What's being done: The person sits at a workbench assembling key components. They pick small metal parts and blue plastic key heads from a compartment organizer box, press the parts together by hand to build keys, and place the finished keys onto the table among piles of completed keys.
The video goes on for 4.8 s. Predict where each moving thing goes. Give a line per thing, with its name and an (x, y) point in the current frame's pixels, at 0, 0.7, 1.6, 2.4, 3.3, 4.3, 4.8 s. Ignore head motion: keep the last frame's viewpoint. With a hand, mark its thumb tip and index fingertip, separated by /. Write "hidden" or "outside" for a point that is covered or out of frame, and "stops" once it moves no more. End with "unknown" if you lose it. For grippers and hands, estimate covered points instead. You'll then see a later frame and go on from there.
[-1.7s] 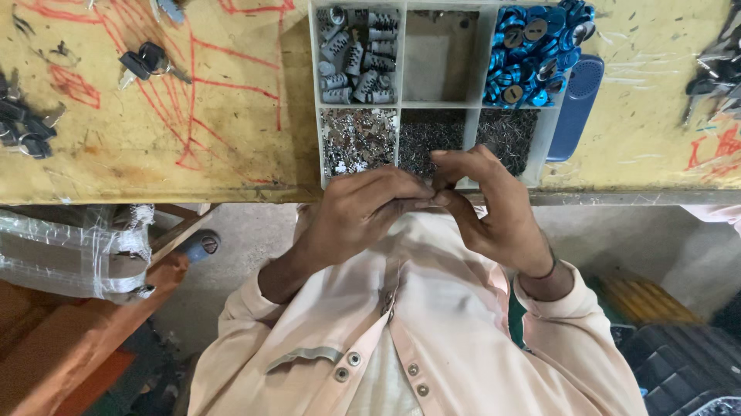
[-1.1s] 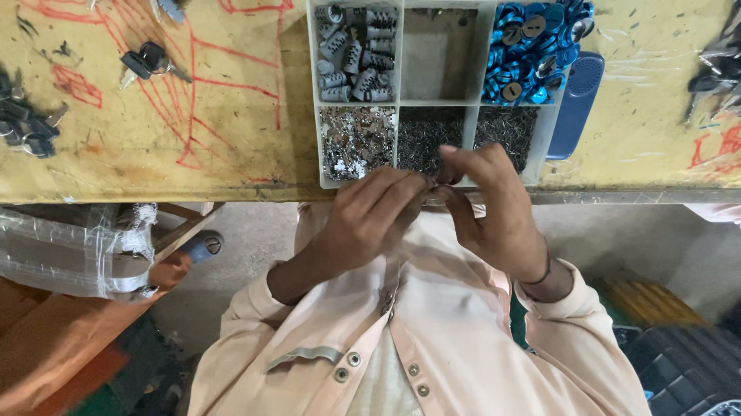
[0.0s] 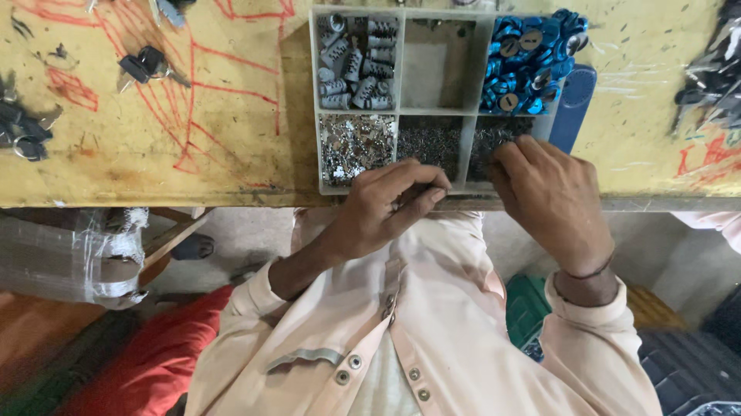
left hand: (440, 195)/(440, 183) (433, 194)/(440, 188) (423, 198)/(423, 189) (412, 218)/(416, 210) (418, 198)/(412, 198) (423, 199)/(424, 197) (421, 194)/(414, 194)
right hand: (491, 168)/(504, 163) (450, 193)/(462, 186) (441, 198)/(442, 195) (396, 95)/(379, 73) (454, 188)/(429, 166) (463, 169)/(443, 144) (461, 189)/(433, 167)

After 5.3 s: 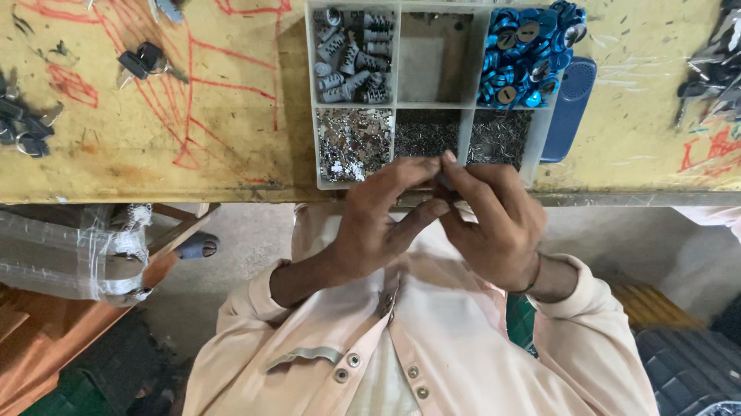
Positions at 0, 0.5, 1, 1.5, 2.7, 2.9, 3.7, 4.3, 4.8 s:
grey lock cylinder: (445, 183) (440, 190) (444, 182) hidden hidden hidden hidden (635, 72) (635, 72)
blue metal cap: hidden hidden (457, 184) (451, 173) (425, 175) (425, 171) hidden hidden (633, 86)
pair of black-headed keys on a ring: hidden hidden hidden hidden hidden hidden (472, 186) (625, 117) (625, 117)
left hand: (435, 209)/(427, 179) (433, 193)/(437, 182) (435, 205)/(438, 190) (430, 196)/(434, 185) (425, 186)/(429, 161) (426, 181)/(430, 157) (412, 195)/(432, 172) (366, 163)/(360, 148) (369, 158)/(360, 150)
right hand: (440, 181)/(441, 151) (538, 95)/(554, 79) (471, 194)/(463, 175) (464, 172)/(470, 167) (597, 107)/(617, 56) unknown

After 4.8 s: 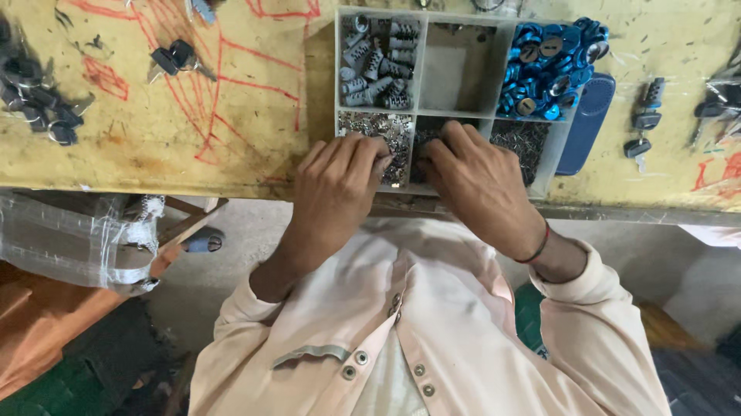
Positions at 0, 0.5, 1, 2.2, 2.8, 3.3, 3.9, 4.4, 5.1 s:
left hand: (384, 163)/(376, 154) (390, 173)/(391, 161) (432, 188)/(438, 174) (430, 197)/(429, 188) (438, 210)/(444, 204) (437, 210)/(443, 200) (436, 209)/(440, 199) (415, 192)/(420, 187) (430, 210)/(439, 203)
right hand: (429, 171)/(437, 159) (427, 172)/(430, 157) (455, 186)/(452, 177) (517, 159)/(520, 155) (455, 218)/(460, 213) (455, 215)/(460, 211) (448, 211)/(461, 200) (434, 131)/(440, 125) (460, 191)/(456, 161)

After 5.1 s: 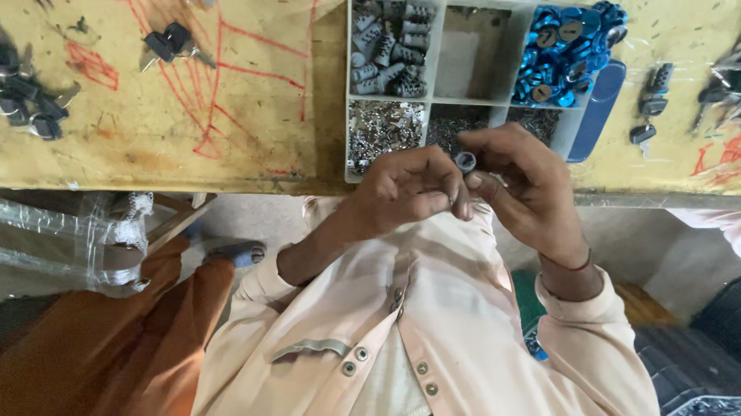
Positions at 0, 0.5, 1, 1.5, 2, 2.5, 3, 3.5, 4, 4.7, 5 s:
grey lock cylinder: (662, 76) (662, 76) (662, 76) (662, 76) (662, 76) (662, 76) (662, 76) (662, 76) (536, 105) (503, 151) (436, 142)
blue metal cap: (659, 90) (659, 90) (659, 90) (659, 90) (659, 90) (659, 90) (659, 90) (659, 90) (543, 124) (496, 166) (450, 151)
pair of black-headed keys on a ring: (647, 120) (647, 120) (647, 120) (647, 120) (647, 120) (647, 120) (647, 120) (647, 120) (545, 162) (482, 199) (467, 173)
grey lock cylinder: (465, 162) (462, 179) (458, 181) (456, 181) (469, 181) (473, 192) hidden hidden hidden (443, 210) (446, 194)
blue metal cap: hidden hidden hidden hidden (496, 167) (483, 194) (481, 199) (479, 205) (486, 188) (456, 213) (460, 197)
left hand: (442, 201)/(451, 193) (447, 190)/(440, 184) (446, 185)/(435, 180) (448, 191)/(455, 173) (450, 191)/(468, 174) (455, 209)/(450, 203) (454, 209)/(477, 182) (478, 215)/(492, 189) (464, 190)/(485, 168) (451, 221)/(459, 196) (453, 215)/(449, 195)
right hand: (470, 181)/(467, 149) (473, 177)/(470, 165) (477, 179)/(471, 169) (546, 109)/(560, 101) (510, 174)/(508, 155) (497, 193)/(482, 183) (471, 193)/(486, 160) (614, 159)/(632, 145) (545, 175)/(591, 170) (484, 213)/(496, 200) (449, 229)/(479, 168)

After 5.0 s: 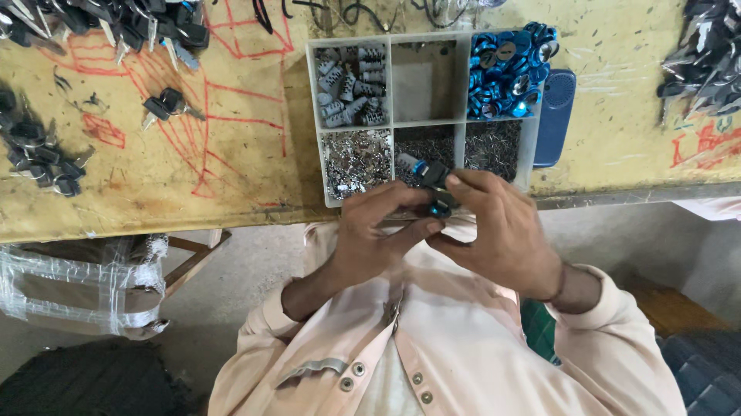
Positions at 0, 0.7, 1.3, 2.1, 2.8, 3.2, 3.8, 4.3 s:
left hand: (434, 228)/(427, 209) (357, 183)/(354, 176) (357, 186)/(358, 175) (424, 186)/(428, 166) (424, 185)/(421, 173) (423, 184)/(424, 168) (427, 197)/(425, 186) (425, 197)/(428, 188)
right hand: (432, 242)/(447, 181) (431, 183)/(434, 172) (424, 181)/(430, 170) (449, 180)/(441, 181) (448, 174)/(442, 175) (444, 180)/(438, 180) (442, 190)/(452, 166) (491, 171)/(497, 163)

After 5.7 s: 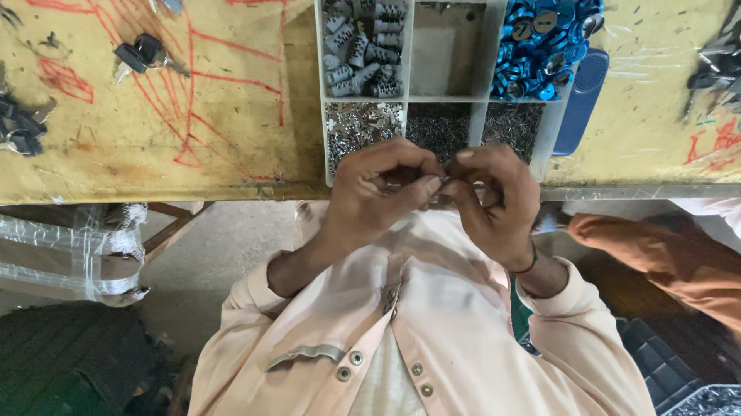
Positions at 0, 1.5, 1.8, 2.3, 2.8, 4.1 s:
left hand: (427, 182)/(433, 173) (423, 186)/(417, 183) (426, 189)/(418, 185) (441, 187)/(431, 171) (442, 180)/(446, 167) (435, 175)/(440, 149)
right hand: (449, 177)/(457, 163) (453, 174)/(438, 156) (462, 179)/(436, 158) (459, 186)/(444, 153) (554, 77)/(565, 82) (694, 29)/(721, 20)

